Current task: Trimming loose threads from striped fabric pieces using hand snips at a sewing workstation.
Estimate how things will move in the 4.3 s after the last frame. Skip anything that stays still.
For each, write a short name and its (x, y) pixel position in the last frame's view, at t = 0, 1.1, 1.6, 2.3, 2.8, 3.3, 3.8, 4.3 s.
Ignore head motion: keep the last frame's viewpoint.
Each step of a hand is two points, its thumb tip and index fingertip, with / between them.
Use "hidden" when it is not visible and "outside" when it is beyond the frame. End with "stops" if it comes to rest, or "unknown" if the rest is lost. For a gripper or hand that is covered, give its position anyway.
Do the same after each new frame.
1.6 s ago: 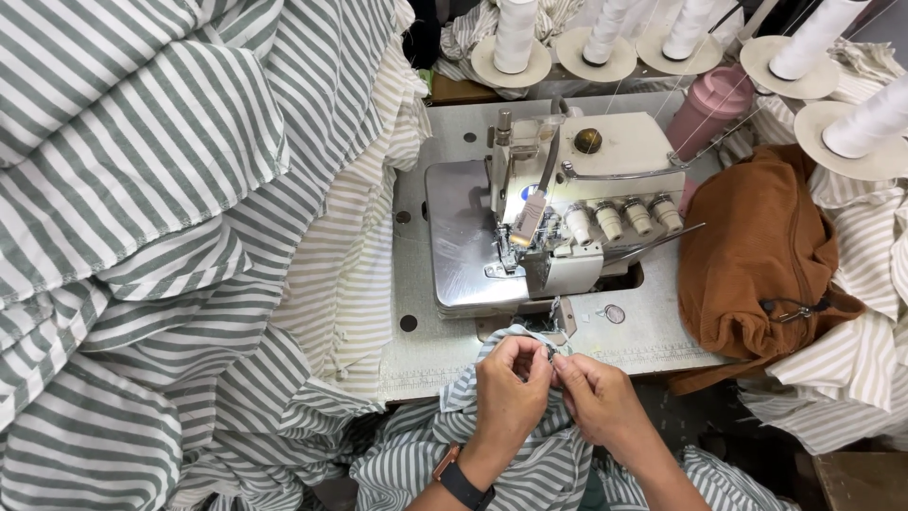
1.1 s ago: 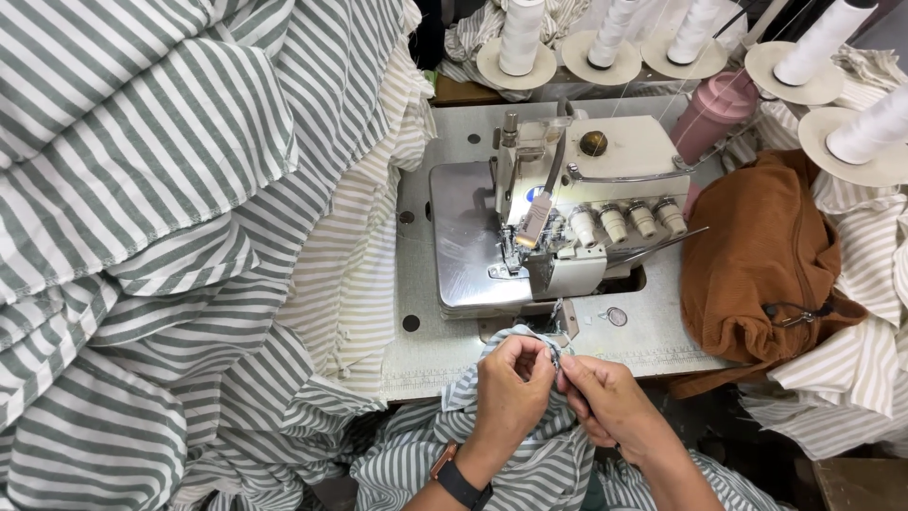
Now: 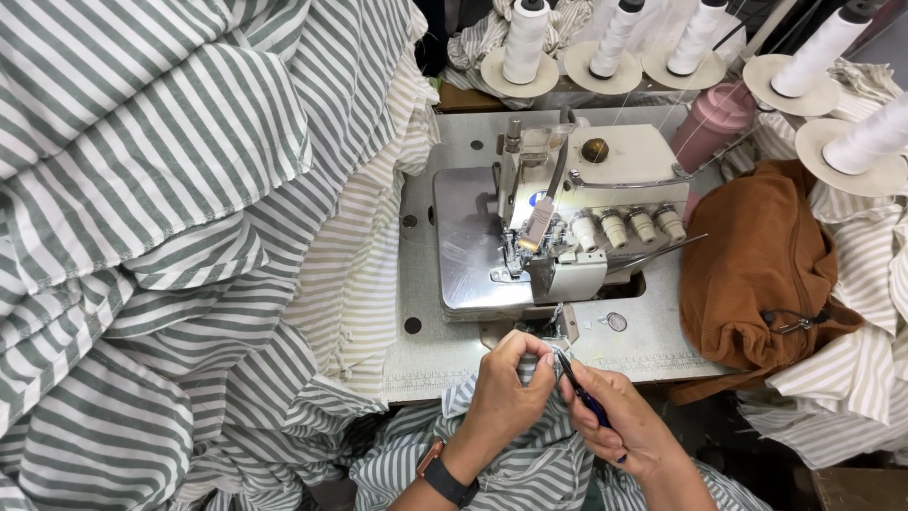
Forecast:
dark blue thread snips: (585, 397) (582, 398) (576, 399) (596, 378) (577, 386) (606, 369) (596, 418) (600, 406)
left hand: (549, 357)/(547, 367) (547, 357)/(545, 368) (548, 362)/(543, 371) (547, 377)/(544, 378) (545, 377)/(545, 385) (545, 373)/(544, 382) (556, 376)/(553, 386) (554, 371)/(552, 381)
right hand: (572, 364)/(566, 398) (570, 364)/(562, 400) (563, 367)/(560, 404) (566, 373)/(562, 373) (554, 381)/(563, 389) (585, 373)/(565, 384) (577, 380)/(565, 420) (583, 371)/(562, 405)

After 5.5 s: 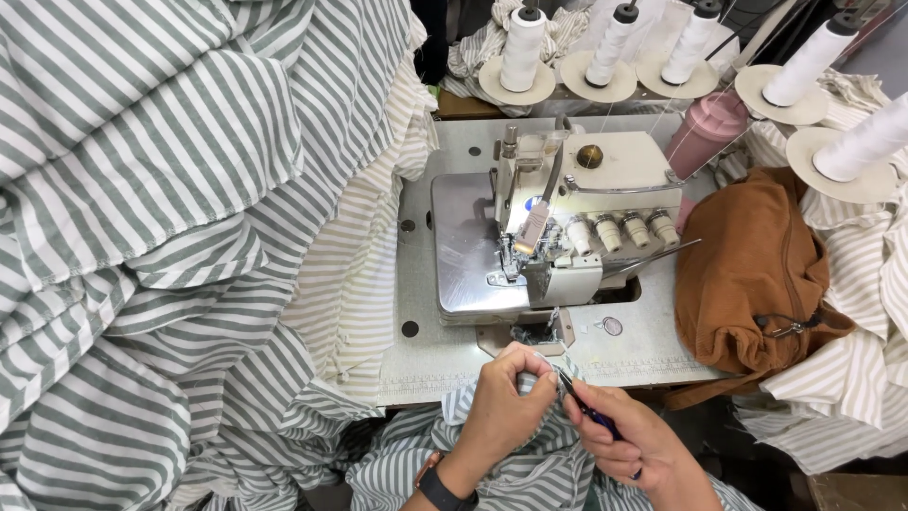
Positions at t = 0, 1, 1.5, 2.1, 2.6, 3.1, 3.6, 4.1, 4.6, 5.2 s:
dark blue thread snips: (590, 410) (582, 412) (598, 375) (587, 382) (575, 387) (597, 436) (600, 437) (591, 432) (597, 395) (575, 391)
right hand: (575, 382)/(572, 416) (562, 382)/(565, 417) (567, 379)/(560, 384) (561, 374)/(561, 381) (552, 377)/(554, 384) (575, 393)/(559, 426) (575, 395)/(560, 429) (567, 389)/(567, 431) (572, 394)/(569, 412) (565, 387)/(573, 385)

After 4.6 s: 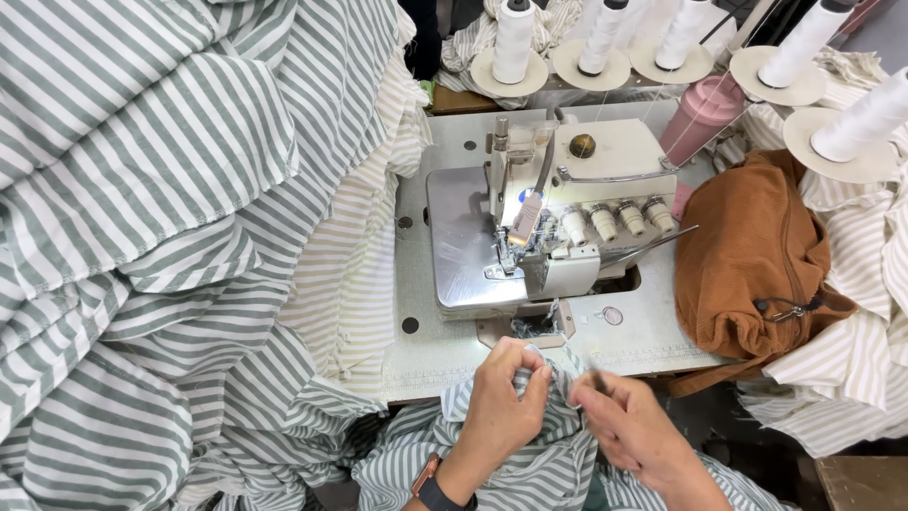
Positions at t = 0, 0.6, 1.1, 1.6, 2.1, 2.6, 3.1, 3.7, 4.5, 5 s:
dark blue thread snips: (597, 383) (576, 380) (593, 385) (604, 389) (590, 375) (565, 340) (565, 329) (566, 330) (564, 330) (572, 354)
green-and-white striped fabric piece: (531, 463) (534, 470) (529, 462) (529, 463) (523, 444) (511, 405) (514, 394) (518, 394) (516, 390) (518, 407)
left hand: (547, 368)/(542, 380) (541, 373)/(540, 376) (551, 371)/(538, 356) (553, 383)/(556, 372) (528, 363)/(540, 375) (511, 336)/(524, 339) (511, 330)/(520, 340) (514, 327)/(523, 338) (511, 325)/(517, 334) (524, 345)/(523, 337)
right hand: (572, 383)/(570, 400) (566, 377)/(574, 374) (566, 384)/(575, 378) (569, 392)/(568, 370) (557, 377)/(552, 354) (541, 339)/(550, 354) (539, 337)/(539, 353) (538, 342)/(540, 356) (537, 342)/(536, 353) (541, 348)/(539, 357)

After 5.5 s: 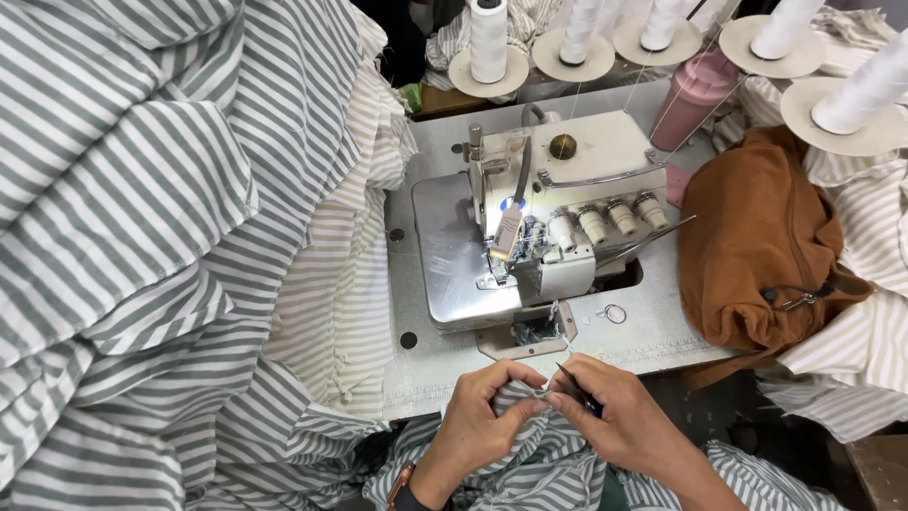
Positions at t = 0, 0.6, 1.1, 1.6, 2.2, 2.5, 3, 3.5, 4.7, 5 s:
dark blue thread snips: (585, 395) (586, 420) (585, 411) (577, 417) (578, 417) (573, 427) (572, 415) (576, 422) (587, 452) (606, 458)
green-and-white striped fabric piece: (528, 466) (526, 497) (527, 498) (520, 498) (516, 497) (513, 497) (513, 495) (507, 493) (510, 497) (515, 494)
left hand: (552, 404)/(543, 386) (548, 415)/(541, 414) (538, 422)/(535, 416) (532, 421)/(531, 419) (522, 423)/(523, 418) (504, 416)/(521, 416) (495, 414)/(512, 430) (490, 410)/(499, 425) (501, 416)/(500, 424) (486, 421)/(492, 436)
right hand: (552, 395)/(565, 404) (552, 413)/(568, 427) (546, 412)/(556, 427) (540, 418)/(561, 433) (541, 417)/(535, 424) (535, 432)/(532, 420) (532, 424)/(529, 430) (528, 440)/(530, 421) (549, 447)/(555, 447) (577, 435)/(574, 431)

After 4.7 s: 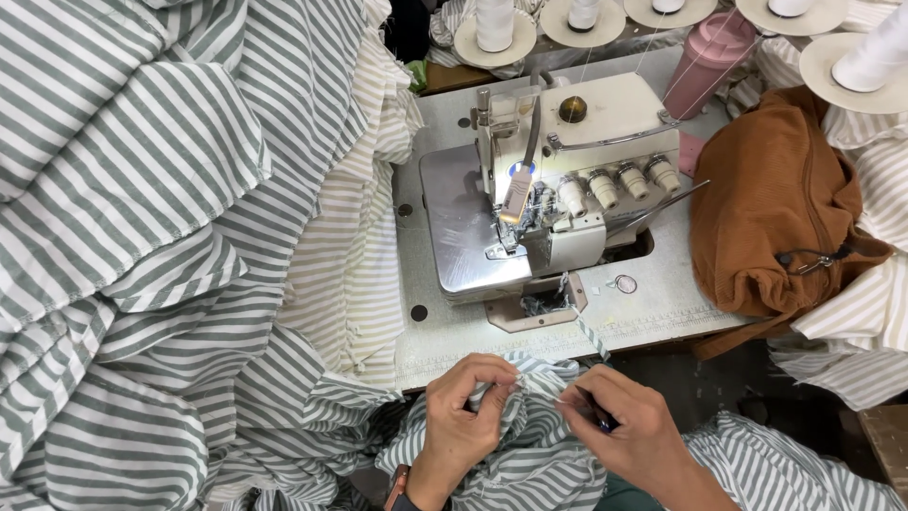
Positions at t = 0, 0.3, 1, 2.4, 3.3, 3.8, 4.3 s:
dark blue thread snips: (597, 412) (616, 416) (566, 386) (580, 370) (578, 385) (568, 386) (576, 383)
left hand: (511, 376)/(511, 384) (497, 381)/(503, 394) (518, 380)/(525, 375) (513, 367)/(522, 366) (535, 392)/(531, 383) (532, 395)/(535, 385) (525, 381)/(529, 375)
right hand: (560, 408)/(566, 407) (587, 395)/(584, 391) (539, 387)/(564, 398) (549, 377)/(557, 383) (549, 389)/(559, 398) (552, 391)/(567, 396) (546, 388)/(545, 377)

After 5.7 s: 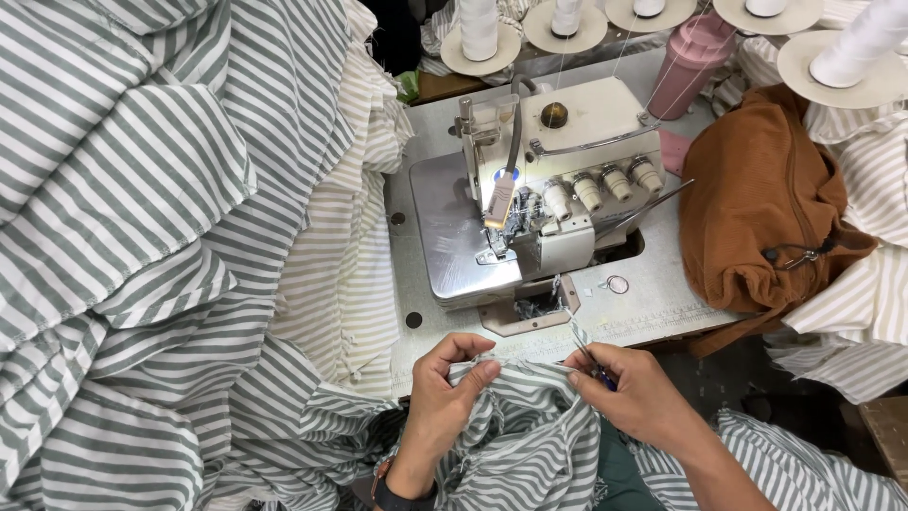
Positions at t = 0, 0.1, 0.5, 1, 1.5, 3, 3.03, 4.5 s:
dark blue thread snips: (599, 370) (600, 364) (652, 386) (627, 362) (631, 353) (576, 367) stops
green-and-white striped fabric piece: (519, 444) (522, 445) (545, 426) (540, 416) (536, 428) (524, 440) stops
left hand: (499, 362)/(494, 349) (501, 363)/(494, 352) (510, 361)/(524, 354) (502, 345)/(513, 349) (513, 346)/(519, 339) (514, 340)/(514, 350) (515, 341)/(516, 350) (522, 347)/(521, 348)
right hand: (573, 376)/(575, 382) (581, 369)/(584, 373) (638, 340)/(644, 351) (607, 337)/(604, 330) (600, 351)/(595, 351) (554, 371)/(550, 352) (552, 372)/(549, 356) (544, 368)/(539, 364)

